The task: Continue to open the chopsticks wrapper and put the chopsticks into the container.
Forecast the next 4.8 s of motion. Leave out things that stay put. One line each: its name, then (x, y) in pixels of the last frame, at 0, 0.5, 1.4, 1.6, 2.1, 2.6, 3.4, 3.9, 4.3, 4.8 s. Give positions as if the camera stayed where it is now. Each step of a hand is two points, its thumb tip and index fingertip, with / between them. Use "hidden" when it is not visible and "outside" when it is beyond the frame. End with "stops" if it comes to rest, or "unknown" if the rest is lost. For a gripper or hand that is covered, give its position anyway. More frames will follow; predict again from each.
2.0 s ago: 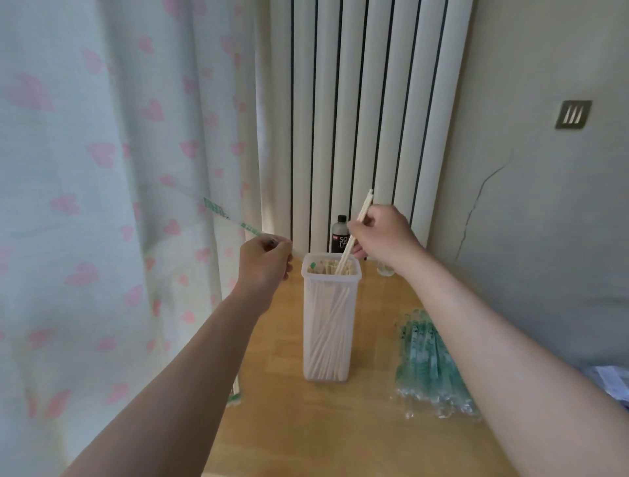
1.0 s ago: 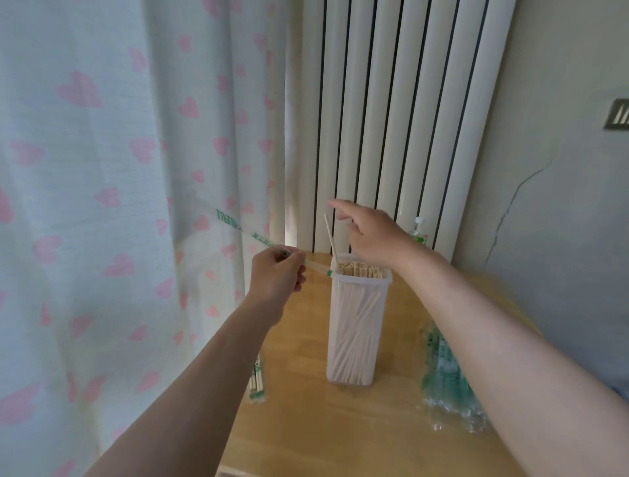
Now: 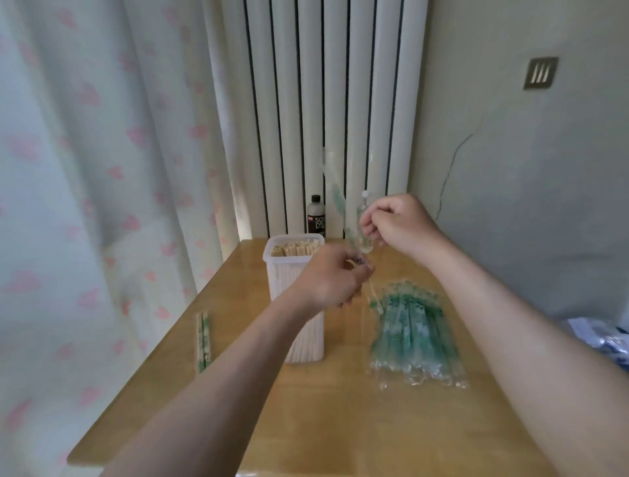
clear green-printed chopstick wrapper: (346, 224) (398, 314) hidden hidden hidden hidden hidden hidden hidden hidden
clear green-printed chopstick wrapper: (206, 341) (206, 341) (206, 341) (206, 341) (206, 341) (206, 341) (202, 346) (203, 345) (206, 317) (219, 296)
pair of wooden chopsticks: (206, 341) (206, 341) (206, 341) (206, 341) (206, 341) (206, 341) (202, 346) (203, 345) (206, 319) (222, 301)
left hand: (368, 265)/(368, 275) (402, 297)/(410, 295) (399, 284)/(412, 277) (394, 283)/(409, 278) (247, 324)/(255, 328) (191, 371)/(204, 363) (189, 372)/(204, 361) (189, 367)/(201, 360) (212, 324)/(216, 337) (232, 312)/(235, 324)
right hand: (379, 215)/(361, 226) (468, 305)/(452, 308) (471, 306)/(456, 313) (441, 281)/(425, 289) (290, 312)/(294, 330) (209, 365)/(211, 372) (200, 367)/(217, 372) (218, 361)/(223, 354) (220, 366)/(225, 361) (242, 351)/(238, 358)

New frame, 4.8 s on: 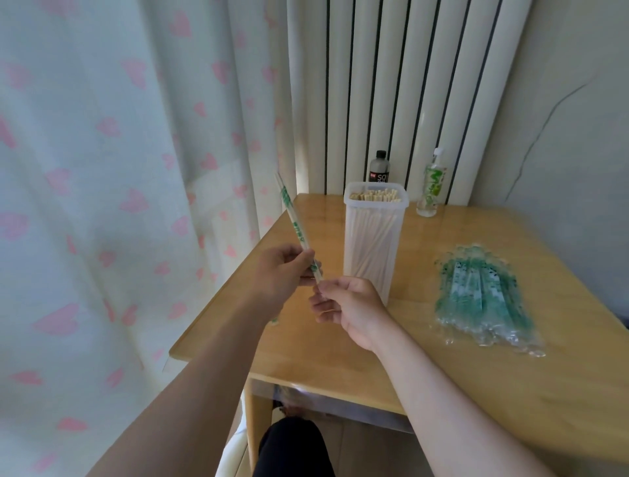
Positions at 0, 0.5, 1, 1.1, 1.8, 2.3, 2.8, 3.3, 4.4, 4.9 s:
clear green-printed chopstick wrapper: (300, 234) (311, 229) (312, 227) (310, 225) (328, 215) (336, 218) (318, 215) (298, 188) (345, 153) (343, 154)
pair of wooden chopsticks: (302, 239) (313, 238) (317, 239) (318, 241) (335, 234) (346, 238) (377, 249) (455, 258) (375, 185) (358, 200)
left hand: (311, 250)/(314, 262) (320, 240)/(321, 250) (322, 234)/(323, 245) (320, 233)/(322, 244) (344, 234)/(343, 243) (372, 251)/(360, 244) (369, 232)/(366, 237) (353, 220)/(348, 221) (347, 190)/(345, 206) (348, 192)/(352, 200)
right hand: (317, 288)/(313, 293) (325, 288)/(321, 296) (334, 289)/(329, 296) (336, 289)/(331, 294) (355, 293)/(350, 293) (372, 302)/(367, 301) (444, 285)/(441, 281) (497, 262)/(492, 262) (373, 179)/(366, 165) (357, 194)/(370, 205)

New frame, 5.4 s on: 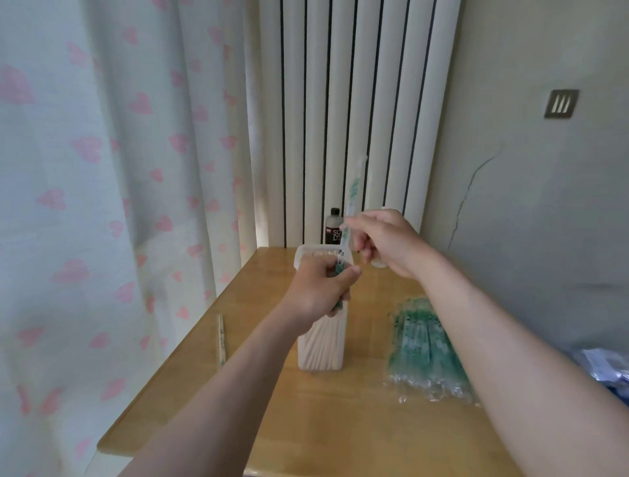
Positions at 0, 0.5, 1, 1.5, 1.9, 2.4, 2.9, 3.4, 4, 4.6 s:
clear green-printed chopstick wrapper: (348, 226) (441, 269) (431, 270) (415, 311) hidden hidden hidden hidden hidden hidden
clear green-printed chopstick wrapper: (221, 342) (221, 342) (221, 342) (221, 342) (221, 342) (221, 342) (221, 342) (221, 342) (215, 352) (271, 327)
pair of wooden chopsticks: (221, 342) (221, 342) (221, 342) (221, 342) (221, 342) (221, 342) (221, 342) (221, 342) (215, 352) (271, 327)
left hand: (356, 266)/(350, 282) (410, 286)/(427, 270) (423, 251)/(422, 260) (413, 310)/(413, 311) (415, 317)/(412, 319) (413, 308)/(413, 316) (372, 340)/(376, 347) (216, 366)/(230, 360) (227, 375)/(231, 374) (269, 324)/(268, 329)
right hand: (347, 224)/(345, 236) (434, 276)/(440, 281) (466, 295)/(462, 308) (477, 347)/(492, 356) (476, 346)/(490, 356) (479, 345)/(481, 355) (404, 323)/(402, 341) (269, 364)/(269, 381) (261, 370)/(259, 389) (272, 319)/(266, 324)

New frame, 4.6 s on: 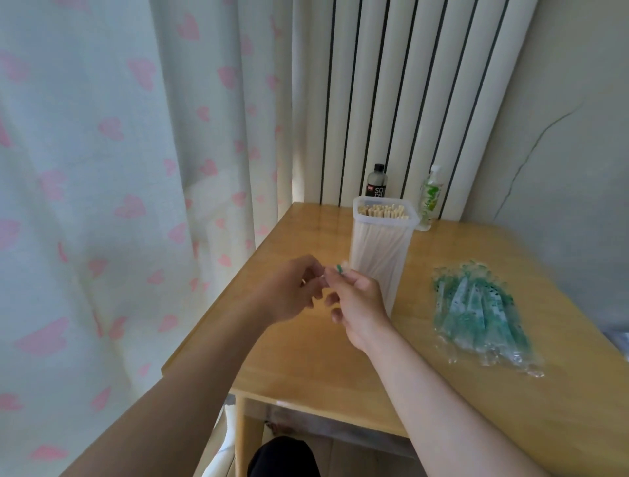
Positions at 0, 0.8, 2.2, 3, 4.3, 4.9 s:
clear green-printed chopstick wrapper: (322, 278) (391, 273) (367, 284) (342, 269) (338, 218) (336, 219)
pair of wooden chopsticks: (322, 278) (394, 273) (429, 276) (489, 281) (378, 202) hidden
left hand: (324, 275)/(322, 280) (390, 273)/(388, 289) (440, 276)/(428, 278) (405, 255)/(400, 264) (337, 216)/(342, 232) (334, 220)/(341, 236)
right hand: (326, 271)/(320, 275) (431, 255)/(423, 257) (462, 265)/(446, 267) (534, 286)/(530, 287) (374, 213)/(379, 211) (358, 174)/(365, 188)

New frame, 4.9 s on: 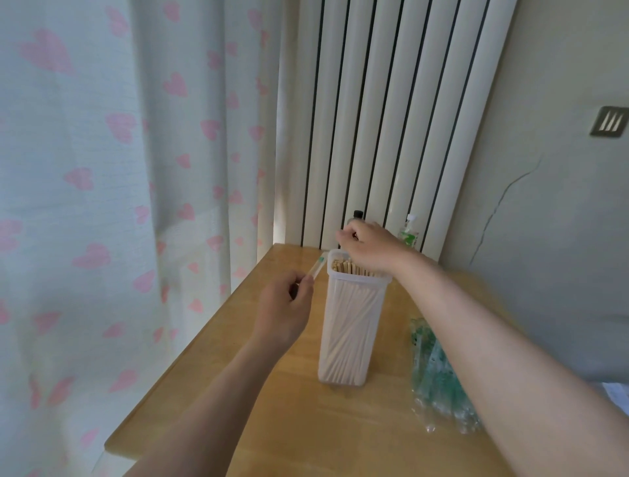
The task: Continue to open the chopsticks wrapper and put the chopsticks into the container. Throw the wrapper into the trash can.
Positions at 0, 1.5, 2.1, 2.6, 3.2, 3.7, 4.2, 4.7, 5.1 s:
clear green-printed chopstick wrapper: (312, 272) (414, 360) hidden hidden hidden hidden hidden hidden hidden
bunch of empty plastic wrappers: (440, 376) (440, 376) (451, 375) (446, 367) (491, 372) outside outside outside outside
left hand: (308, 275)/(314, 293) (422, 330)/(420, 331) (448, 328)/(416, 340) (476, 348)/(449, 356) (516, 364)/(502, 374) outside outside outside outside
right hand: (333, 229)/(341, 241) (512, 361)/(500, 368) (500, 367)/(490, 370) (462, 362)/(444, 355) (516, 372)/(512, 360) outside outside outside outside

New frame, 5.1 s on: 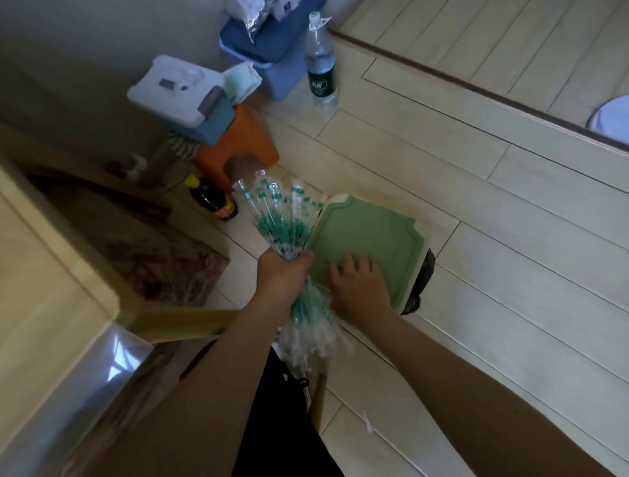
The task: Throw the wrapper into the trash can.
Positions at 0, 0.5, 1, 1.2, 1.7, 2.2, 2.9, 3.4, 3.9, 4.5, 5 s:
bunch of empty plastic wrappers: (295, 270) (301, 277) (344, 259) (353, 258) (359, 256) (355, 262) (356, 256) (358, 264) (358, 264) (358, 264) hidden
green trash can lid: (367, 250) (356, 184) (399, 164) (398, 160) (429, 169) (429, 169) (429, 169) (429, 169) (422, 177) (396, 209) (350, 277)
left hand: (318, 249)/(304, 246) (315, 258)/(305, 257) (355, 244)/(348, 244) (363, 249)/(359, 243) (357, 259)/(354, 259) (355, 272)/(349, 271) (358, 255)/(350, 260) (329, 272)/(334, 277) (296, 285)/(303, 287) (301, 270)/(307, 259) (280, 293)/(293, 306)
right hand: (348, 316)/(350, 289) (366, 181)/(367, 186) (413, 143)/(411, 120) (419, 164)/(413, 150) (371, 266)/(374, 279) (368, 274)/(370, 283) (368, 277)/(372, 287) (422, 225)/(421, 217) (498, 159)/(504, 153) (469, 208)/(442, 207) (374, 282)/(378, 302)

